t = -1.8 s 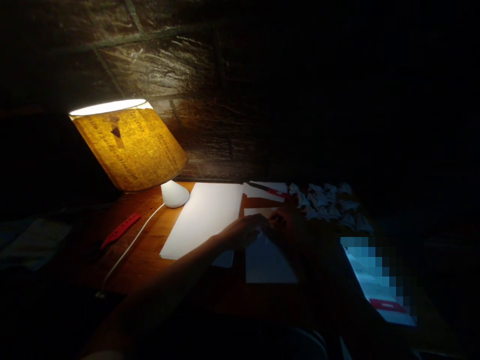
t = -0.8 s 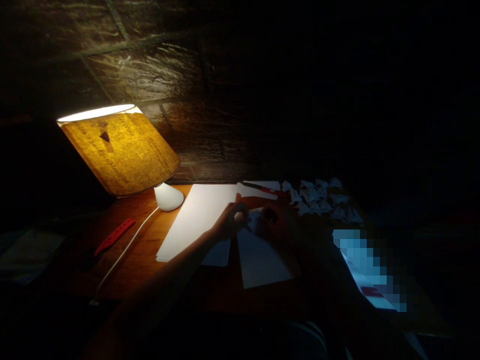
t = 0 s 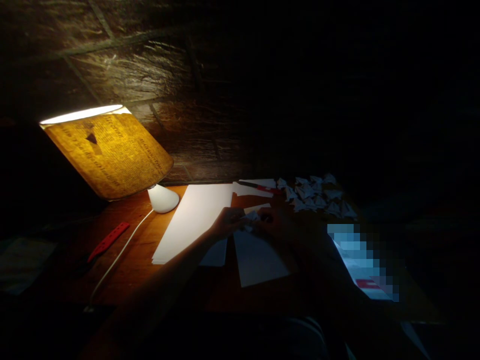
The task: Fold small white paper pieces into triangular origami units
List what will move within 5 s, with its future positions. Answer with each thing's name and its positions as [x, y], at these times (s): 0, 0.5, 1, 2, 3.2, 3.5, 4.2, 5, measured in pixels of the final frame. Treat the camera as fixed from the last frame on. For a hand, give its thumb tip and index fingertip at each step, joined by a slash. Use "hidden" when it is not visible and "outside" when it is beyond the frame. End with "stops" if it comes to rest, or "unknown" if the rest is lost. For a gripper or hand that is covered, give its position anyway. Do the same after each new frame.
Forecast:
left hand: [252, 220]/[243, 225] [252, 219]/[241, 226] [249, 217]/[243, 224] [255, 232]/[247, 227] [250, 227]/[246, 224] [246, 219]/[246, 221] stops
right hand: [253, 221]/[256, 224] [255, 218]/[256, 221] [253, 218]/[257, 222] [248, 222]/[258, 226] [248, 228]/[248, 230] [251, 225]/[251, 228] [247, 229]/[247, 229] [247, 230]/[248, 230]

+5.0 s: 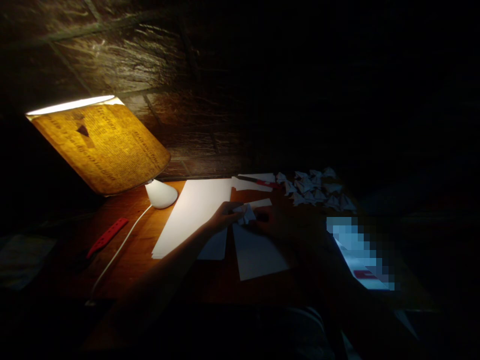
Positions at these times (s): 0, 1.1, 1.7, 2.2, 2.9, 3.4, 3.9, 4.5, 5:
left hand: [248, 213]/[245, 215] [246, 212]/[245, 213] [246, 218]/[245, 217] [246, 220]/[245, 217] [249, 225]/[244, 226] [252, 223]/[241, 225] [250, 216]/[246, 218] [247, 211]/[247, 209] [249, 217]/[251, 219]
right hand: [246, 224]/[248, 224] [247, 218]/[251, 220] [252, 214]/[253, 215] [250, 218]/[252, 216] [249, 220]/[252, 220] [251, 219]/[249, 214] [251, 216]/[248, 211] [254, 216]/[253, 216] [260, 212]/[261, 214]

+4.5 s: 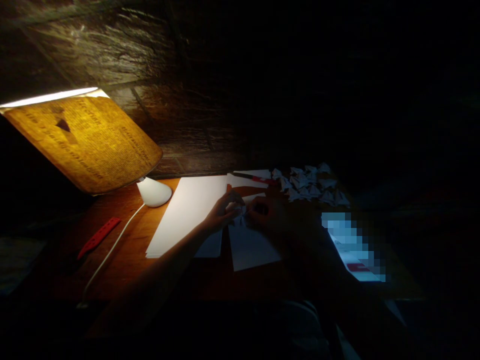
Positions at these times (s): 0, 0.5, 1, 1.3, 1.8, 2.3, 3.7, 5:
left hand: [242, 208]/[243, 206] [245, 214]/[247, 215] [245, 216]/[250, 215] [244, 217]/[253, 214] [245, 217]/[255, 214] [245, 216]/[254, 216] [244, 216]/[250, 219] [248, 217]/[252, 217]
right hand: [249, 213]/[249, 213] [256, 209]/[256, 210] [256, 207]/[257, 211] [255, 209]/[256, 209] [259, 210]/[254, 209] [263, 212]/[256, 214] [266, 208]/[255, 208] [268, 216]/[259, 217]

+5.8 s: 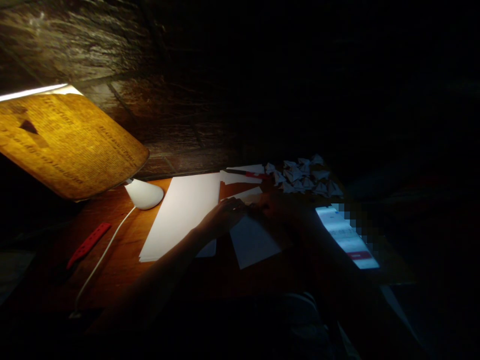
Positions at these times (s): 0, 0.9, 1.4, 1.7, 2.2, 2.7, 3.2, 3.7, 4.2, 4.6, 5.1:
right hand: [263, 211]/[257, 214] [256, 211]/[251, 212] [250, 210]/[251, 213] [248, 209]/[251, 213] [251, 209]/[254, 213] [254, 209]/[257, 211] [258, 206]/[257, 209] [251, 202]/[247, 202] [251, 202]/[249, 204] stops

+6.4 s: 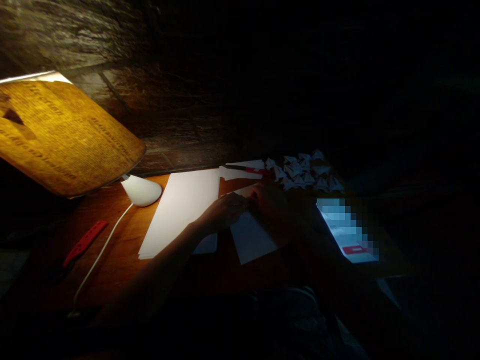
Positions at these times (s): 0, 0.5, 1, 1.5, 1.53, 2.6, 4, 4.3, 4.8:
left hand: [241, 212]/[248, 212] [239, 212]/[244, 212] [240, 211]/[245, 213] [240, 212]/[244, 213] [240, 212]/[244, 214] [240, 212]/[243, 214] [239, 212]/[244, 212] [239, 213]/[247, 213] [237, 210]/[242, 194]

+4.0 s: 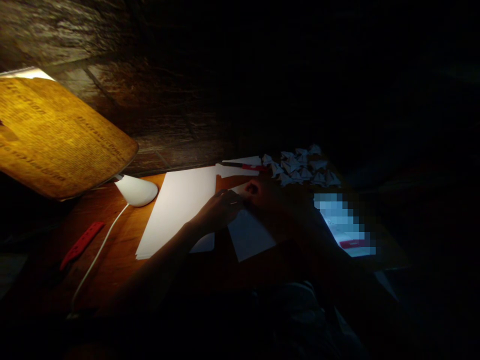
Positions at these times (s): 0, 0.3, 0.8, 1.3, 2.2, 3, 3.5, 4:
left hand: [236, 210]/[241, 209] [236, 210]/[244, 210] [234, 208]/[239, 192] [234, 203]/[230, 196] [238, 207]/[233, 207] [237, 204]/[231, 205] [236, 197]/[228, 200] [233, 196]/[230, 198]
right hand: [244, 198]/[246, 193] [243, 198]/[245, 193] [248, 199]/[246, 197] [243, 197]/[243, 196] [233, 202]/[239, 204] [232, 201]/[240, 203] [235, 208]/[244, 206] [236, 197]/[247, 199]

